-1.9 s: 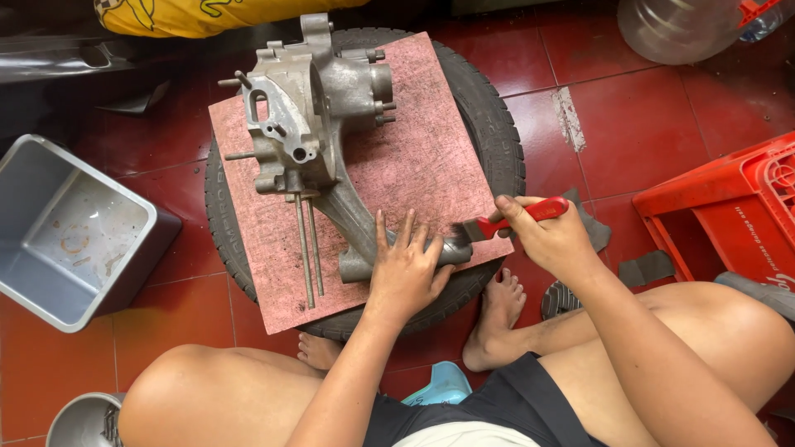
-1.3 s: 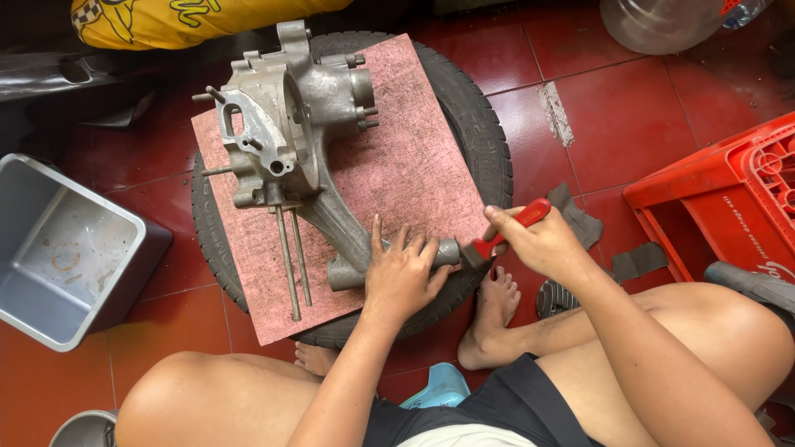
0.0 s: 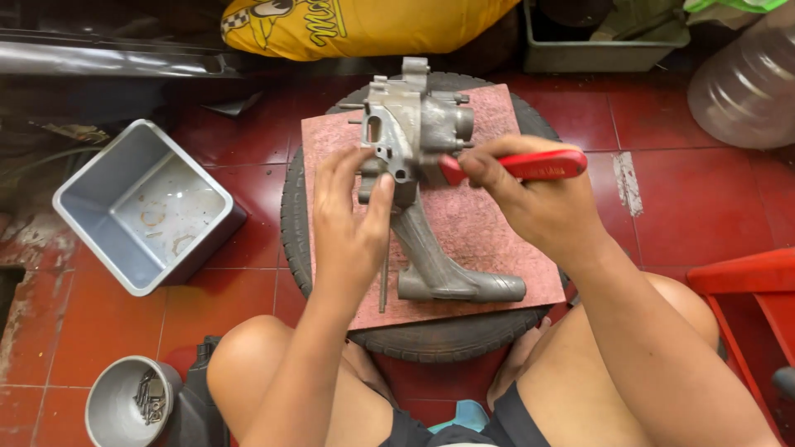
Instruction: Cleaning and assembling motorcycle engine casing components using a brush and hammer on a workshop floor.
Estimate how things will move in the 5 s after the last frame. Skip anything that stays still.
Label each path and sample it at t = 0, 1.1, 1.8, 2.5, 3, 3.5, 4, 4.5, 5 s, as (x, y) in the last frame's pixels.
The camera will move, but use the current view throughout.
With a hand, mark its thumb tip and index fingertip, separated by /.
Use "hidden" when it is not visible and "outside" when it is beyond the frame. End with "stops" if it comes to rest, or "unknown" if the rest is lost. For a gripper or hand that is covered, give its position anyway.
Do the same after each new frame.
red-handled brush: (499, 166) (456, 109) (419, 155) (420, 162) (439, 176) (448, 205) (455, 212) (462, 212) (455, 214)
engine casing half with long arm and studs: (416, 180) (401, 163) (399, 164) (393, 161) (396, 164) (401, 166) stops
left hand: (389, 179)/(376, 151) (378, 168)/(365, 134) (334, 148)/(354, 138) (327, 156)/(362, 135) (335, 175)/(359, 147) (338, 184)/(375, 167) (350, 181)/(379, 177) (364, 178)/(383, 176) (363, 177)/(384, 174)
right hand: (460, 161)/(462, 171) (426, 88)/(429, 117) (384, 134)/(408, 172) (389, 148)/(398, 179) (411, 155)/(412, 183) (424, 188)/(426, 208) (433, 195)/(439, 222) (443, 194)/(441, 217) (431, 196)/(434, 219)

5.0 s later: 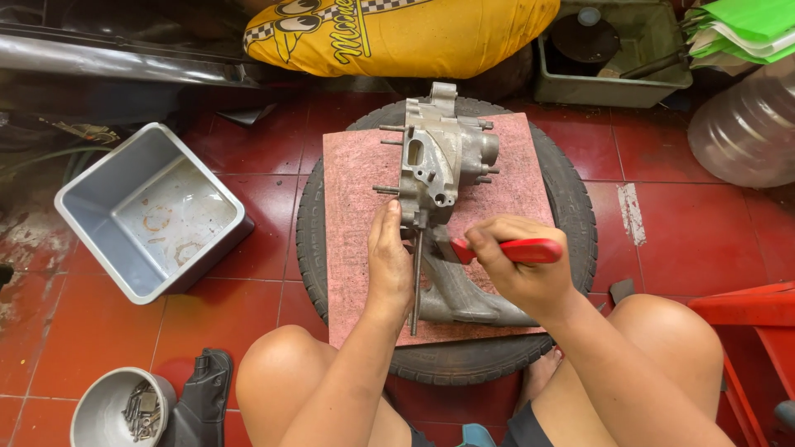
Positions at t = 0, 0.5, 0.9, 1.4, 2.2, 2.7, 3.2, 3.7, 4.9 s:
red-handled brush: (494, 250) (465, 214) (403, 169) (392, 160) (502, 144) (517, 167) (512, 162) (518, 170) (503, 192)
engine casing half with long arm and studs: (437, 196) (433, 188) (428, 223) (426, 222) (429, 195) (437, 185) (434, 190) (435, 181) (440, 189)
left hand: (395, 204)/(413, 201) (371, 201)/(384, 200) (356, 198)/(378, 192) (369, 194)/(381, 189) (408, 184)/(405, 162) (422, 193)/(426, 174) (416, 187)/(416, 162) (440, 205)/(423, 161) (456, 211)/(392, 166)
right hand: (472, 230)/(471, 253) (434, 206)/(437, 210) (366, 175)/(396, 186) (359, 157)/(391, 171) (479, 123)/(474, 146) (512, 126)/(495, 164) (499, 131)/(483, 166) (505, 139)/(489, 172) (506, 163)/(481, 198)

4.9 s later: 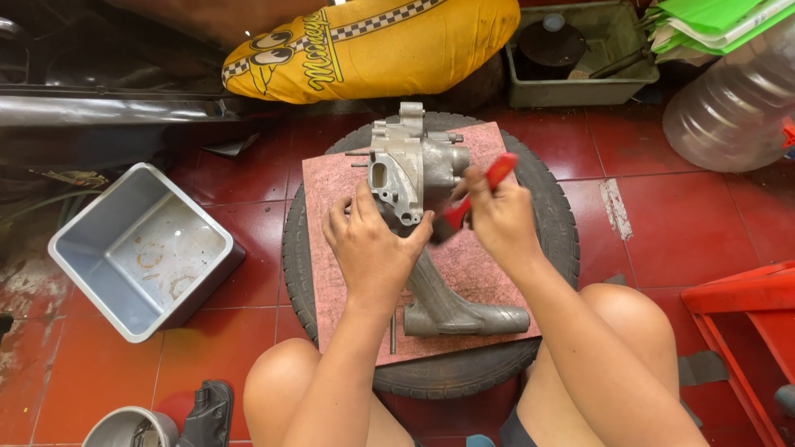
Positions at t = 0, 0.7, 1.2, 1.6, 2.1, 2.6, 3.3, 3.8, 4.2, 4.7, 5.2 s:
red-handled brush: (475, 196) (463, 228) (464, 233) (468, 244) (436, 282) (450, 272) (452, 267) (453, 284) (457, 233) (443, 226) (438, 216)
left hand: (433, 218)/(366, 180) (345, 240)/(373, 243) (358, 241)/(383, 247) (361, 236)/(389, 250) (358, 236)/(389, 248) (363, 237)/(397, 246) (374, 237)/(413, 253) (375, 240)/(403, 252) (428, 259)/(398, 249) (429, 274)/(403, 254) (427, 278)/(404, 254)
right hand: (474, 168)/(455, 204) (453, 211)/(447, 229) (455, 219)/(451, 237) (456, 241)/(456, 252) (426, 292)/(419, 280) (440, 282)/(436, 271) (447, 282)/(440, 271) (440, 293)/(437, 290) (449, 223)/(437, 226) (428, 211)/(414, 218) (422, 197)/(413, 208)

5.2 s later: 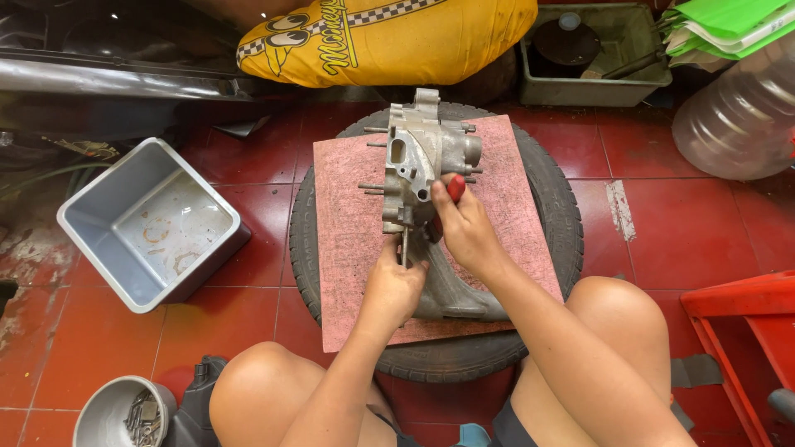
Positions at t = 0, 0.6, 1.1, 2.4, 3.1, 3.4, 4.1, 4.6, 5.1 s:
red-handled brush: (446, 205) (412, 172) (417, 158) (432, 116) outside outside outside outside outside
engine casing half with long arm and studs: (417, 191) (411, 181) (411, 168) (393, 166) (467, 155) stops
left hand: (432, 266)/(410, 242) (345, 135)/(343, 131) (387, 126)/(389, 131) (384, 135)/(377, 144) (642, 271)/(640, 252) outside outside outside outside
right hand: (432, 186)/(422, 197) (364, 200)/(414, 192) (366, 190)/(403, 179) (418, 151)/(411, 115) outside/(784, 145) outside outside outside outside

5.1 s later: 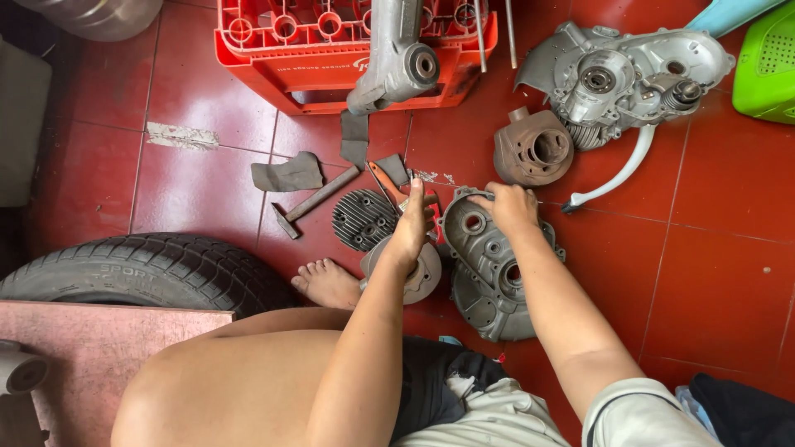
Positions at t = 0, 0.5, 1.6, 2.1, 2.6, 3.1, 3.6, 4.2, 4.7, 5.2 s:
engine casing half with round housing: (494, 266) (500, 252) hidden hidden hidden outside outside outside outside outside
left hand: (414, 176)/(435, 197) (481, 239)/(455, 206) outside outside outside outside outside outside outside outside
right hand: (472, 198)/(486, 195) (497, 202)/(510, 185) unknown

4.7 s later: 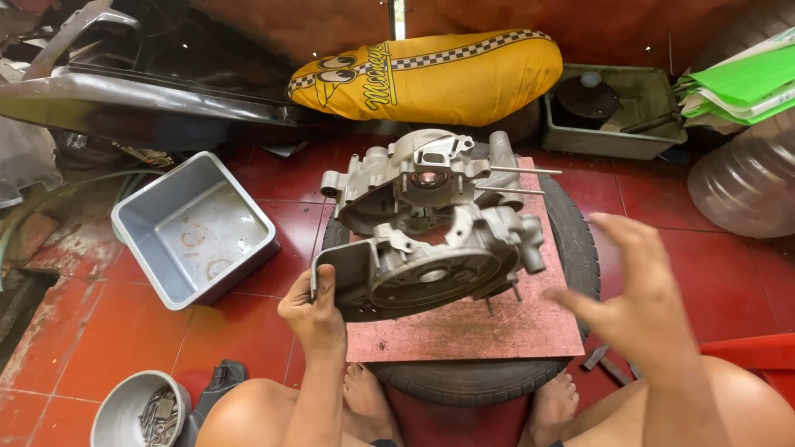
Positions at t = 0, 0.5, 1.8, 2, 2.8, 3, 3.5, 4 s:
engine casing half with round housing: (425, 263) (432, 261) (423, 208) (423, 199) (419, 202) (418, 198) stops
left hand: (326, 268)/(336, 284) (446, 235)/(407, 194) (365, 176)/(359, 185) (367, 173)/(362, 180) (360, 161)/(357, 173) (363, 157)/(356, 169) (360, 152)/(352, 162) (354, 157)/(349, 168)
right hand: (546, 299)/(596, 214) (470, 259)/(480, 268) (459, 215)/(464, 190) (459, 218)/(469, 178) (468, 199)/(470, 168) (471, 198)/(475, 165) (460, 202)/(464, 169) (457, 192)/(462, 167)

